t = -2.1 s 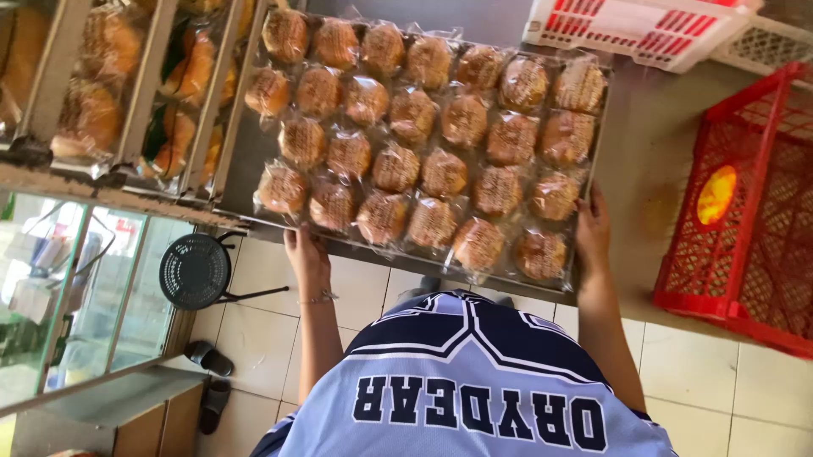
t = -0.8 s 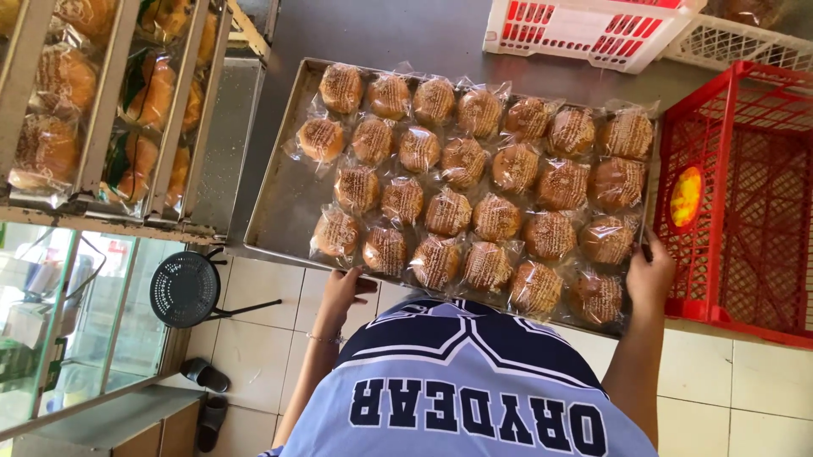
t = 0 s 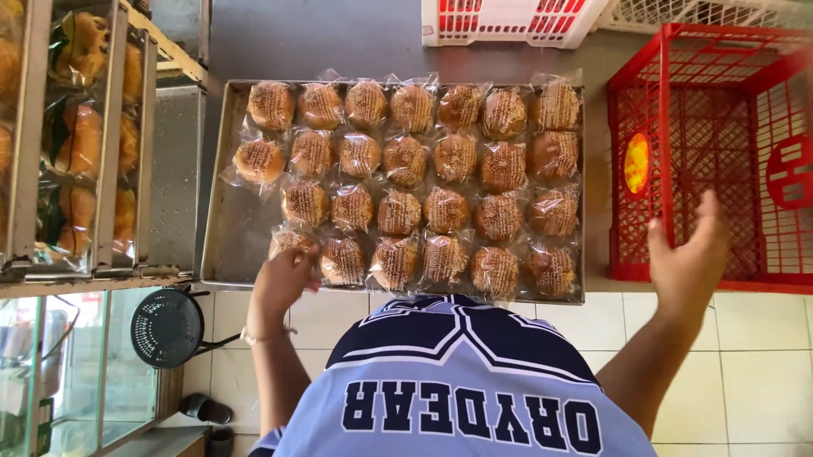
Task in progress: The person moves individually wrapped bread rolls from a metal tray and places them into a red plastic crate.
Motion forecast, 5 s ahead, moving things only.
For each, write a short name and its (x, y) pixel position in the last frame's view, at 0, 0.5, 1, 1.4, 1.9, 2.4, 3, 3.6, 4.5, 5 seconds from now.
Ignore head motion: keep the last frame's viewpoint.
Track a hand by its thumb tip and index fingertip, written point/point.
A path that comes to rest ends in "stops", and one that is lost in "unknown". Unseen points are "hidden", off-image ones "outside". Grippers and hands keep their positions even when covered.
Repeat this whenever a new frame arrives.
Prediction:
red plastic crate: (715, 159) (703, 182) (704, 189) stops
wrapped bread roll: (556, 105) (556, 105) (556, 105) (571, 96) (680, 82) (701, 95) (642, 113) (642, 114) (677, 112) (677, 112)
wrapped bread roll: (555, 155) (555, 155) (555, 155) (555, 155) (555, 155) (555, 155) (565, 150) (560, 163) (616, 82) (713, 124)
left hand: (318, 247)/(312, 261) (475, 154)/(461, 120) (569, 79)/(572, 56) (588, 52)/(588, 51) (630, 37)/(622, 41) (570, 105)/(568, 98) (570, 138)/(560, 127) (578, 156)/(559, 141) (610, 113)/(613, 89) (661, 107)/(657, 71)
right hand: (659, 221)/(712, 191) (629, 265)/(650, 227) (628, 266)/(645, 229) (633, 261)/(642, 219) (725, 108)/(697, 76) (736, 81)/(711, 82) (660, 96)/(660, 96) (684, 110)/(683, 112) (697, 131)/(676, 120) (734, 124)/(708, 99)

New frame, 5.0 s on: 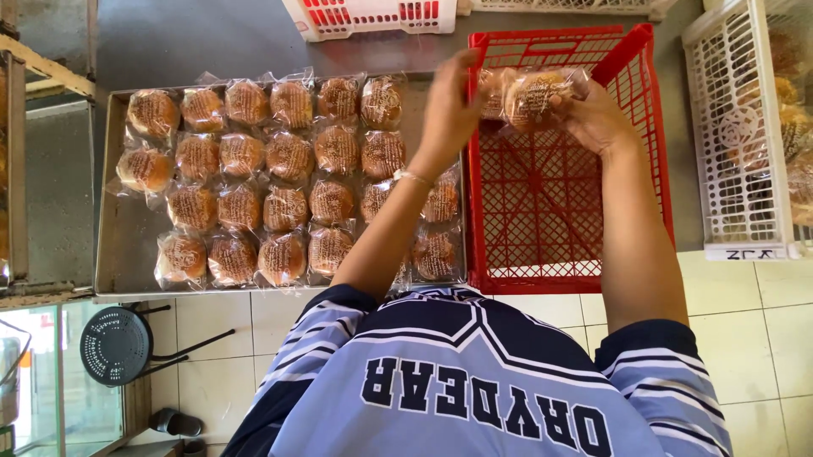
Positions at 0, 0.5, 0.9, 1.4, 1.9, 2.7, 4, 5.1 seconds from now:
wrapped bread roll: (539, 99) (508, 124) stops
wrapped bread roll: (440, 201) (438, 203) (436, 206) (433, 210) (418, 135) (540, 144) (518, 167) (518, 167)
left hand: (491, 87)/(479, 52) (454, 191)/(446, 172) (449, 205)/(441, 178) (440, 217)/(436, 182) (426, 148)/(406, 98) (516, 132)/(512, 119) (473, 120)/(461, 100) (450, 222)/(448, 216)
right hand: (556, 97)/(546, 74) (514, 127)/(509, 107) (514, 137)/(531, 106) (514, 139)/(529, 115) (544, 109)/(559, 82) (561, 132)/(547, 131) (534, 119)/(534, 118) (537, 136)/(559, 133)

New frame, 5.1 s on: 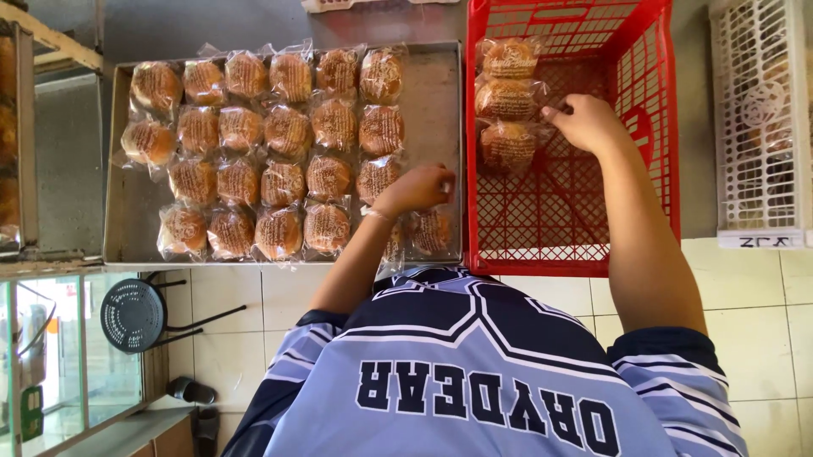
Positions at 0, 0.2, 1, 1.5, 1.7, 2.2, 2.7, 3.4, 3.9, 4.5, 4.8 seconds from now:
wrapped bread roll: (431, 231) (434, 204) (534, 154) (519, 175) (510, 178) (511, 179) (512, 178) (517, 182) (520, 177) (525, 170) (525, 170)
wrapped bread roll: (391, 237) (391, 237) (391, 237) (391, 237) (391, 237) (391, 237) (384, 241) (383, 237) (514, 166) (532, 222) (529, 224)
left hand: (451, 201)/(450, 195) (431, 180)/(435, 173) (502, 137)/(503, 117) (493, 147)/(496, 150) (425, 122)/(426, 85) (400, 115)/(405, 99) (399, 245)/(410, 230) (392, 204)/(397, 211) (477, 152)/(484, 141) (521, 216)/(526, 212) (504, 220)/(508, 212)
right hand: (542, 110)/(566, 107) (539, 115)/(561, 111) (547, 160)/(541, 130) (519, 175)/(532, 166) (510, 178)/(530, 166) (510, 179)/(533, 168) (515, 179)/(536, 166) (523, 171)/(542, 158) (542, 129)/(556, 142) (560, 136)/(575, 149) (559, 139)/(576, 151)

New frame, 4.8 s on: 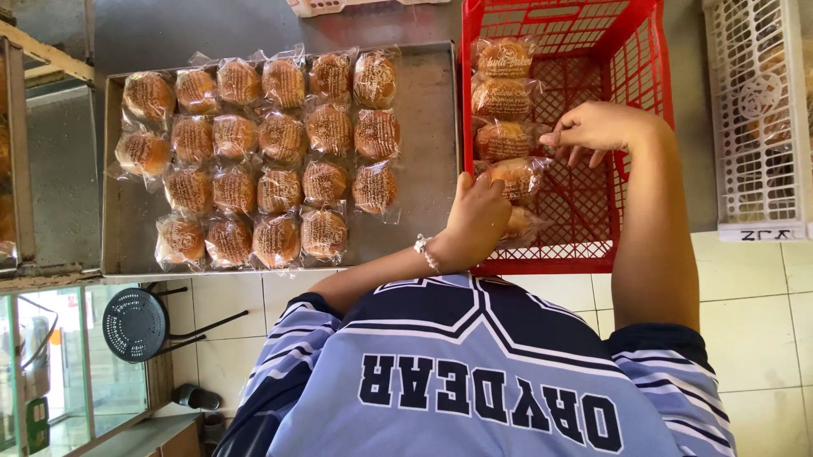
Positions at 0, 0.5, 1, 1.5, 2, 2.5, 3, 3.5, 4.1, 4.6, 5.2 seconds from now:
wrapped bread roll: (516, 225) (504, 223) (504, 223) (502, 208) (496, 200) stops
wrapped bread roll: (375, 188) (376, 183) (373, 186) (375, 190) (385, 203) (387, 203) (422, 166) (538, 210) (546, 223) (529, 229) (529, 228)
left hand: (491, 222)/(494, 213) (376, 191)/(380, 169) (377, 217)/(376, 161) (382, 221)/(378, 165) (388, 232)/(378, 181) (397, 227)/(386, 169) (439, 221)/(400, 131) (498, 199)/(501, 147) (499, 204)/(498, 196) (499, 201)/(503, 193) (493, 199)/(498, 194)
right hand: (542, 139)/(560, 149) (545, 135)/(561, 143) (532, 252)/(542, 262) (495, 246)/(504, 239) (536, 216)/(563, 238) (509, 246)/(513, 244) (494, 247)/(482, 187) (554, 240)/(549, 191) (562, 248)/(541, 207) (545, 252)/(516, 211) (552, 232)/(549, 217)

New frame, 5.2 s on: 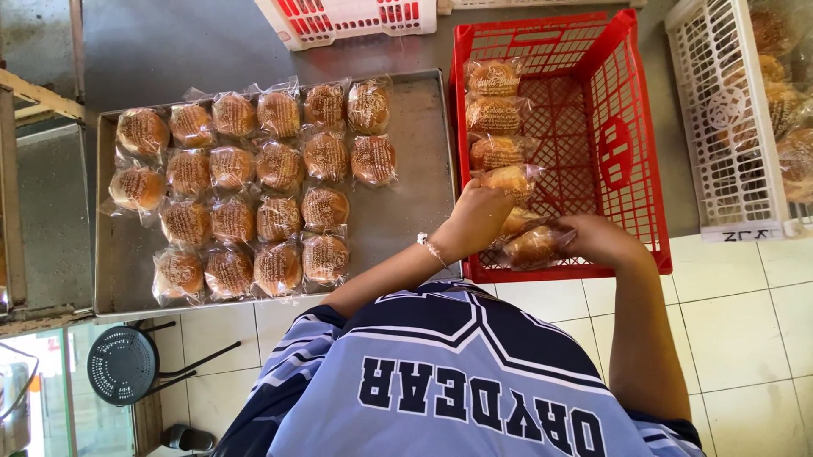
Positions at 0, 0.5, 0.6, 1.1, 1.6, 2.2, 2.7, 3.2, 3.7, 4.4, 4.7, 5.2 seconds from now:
wrapped bread roll: (533, 245) (534, 246) (532, 244) (536, 243) (582, 75) (552, 66) (549, 62) (550, 62) (549, 65) stops
wrapped bread roll: (372, 160) (372, 160) (372, 160) (372, 160) (372, 160) (372, 160) (372, 160) (383, 156) (390, 165) (383, 139) (432, 121) (566, 61)
left hand: (495, 216)/(500, 212) (494, 217)/(499, 211) (494, 217)/(499, 212) (496, 217)/(502, 207) (506, 223)/(504, 211) (505, 226)/(499, 227) (531, 221)/(512, 189) (412, 146)/(387, 118) (387, 157)/(375, 136) (402, 164)/(349, 124) (460, 142)/(389, 100) (431, 147)/(401, 99)
right hand: (554, 246)/(549, 232) (554, 240)/(550, 227) (555, 241)/(547, 228) (567, 224)/(553, 224) (634, 63)/(625, 58) (583, 47)/(588, 48) (556, 50)/(594, 32) (557, 60)/(578, 82) (503, 90)/(502, 80) (459, 161)/(451, 137) (439, 140)/(467, 78) (586, 47)/(608, 20)

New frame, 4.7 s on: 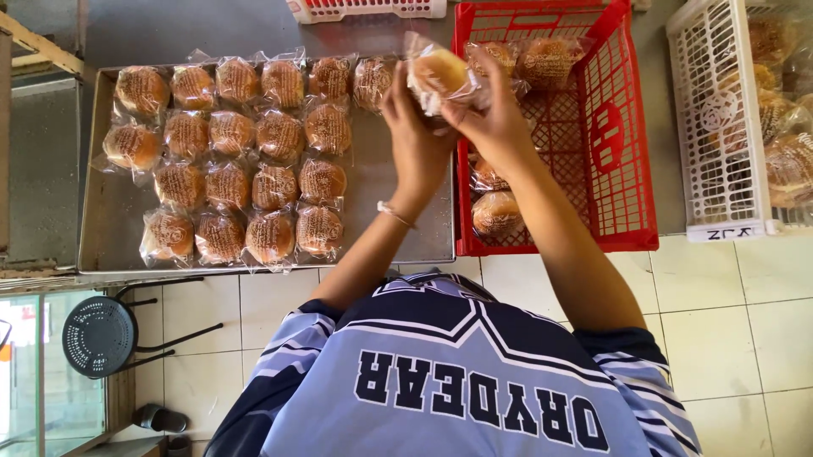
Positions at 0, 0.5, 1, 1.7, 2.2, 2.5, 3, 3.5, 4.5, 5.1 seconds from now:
wrapped bread roll: (441, 79) (574, 37) (556, 90) (555, 97) (552, 98) (559, 98) (552, 98) (551, 100) hidden (546, 88)
wrapped bread roll: (372, 83) (372, 83) (372, 83) (382, 86) (404, 110) (409, 119) (413, 132) (410, 56) (558, 100) (582, 95)
left hand: (464, 119)/(399, 70) (435, 124)/(410, 70) (357, 110)/(332, 78) (393, 94)/(371, 58) (411, 100)/(387, 78) (420, 103)/(387, 88) (422, 122)/(399, 113) (405, 52)/(386, 36) (541, 98)/(534, 76) (533, 83)/(526, 73)
right hand: (445, 109)/(477, 51) (593, 33)/(616, 9) (580, 68)/(580, 65) (556, 93)/(601, 78) (557, 99)/(579, 84) (590, 79)/(590, 78) (576, 87)/(578, 81) (570, 95)/(577, 87) (578, 65)/(572, 70) (615, 61)/(615, 60)

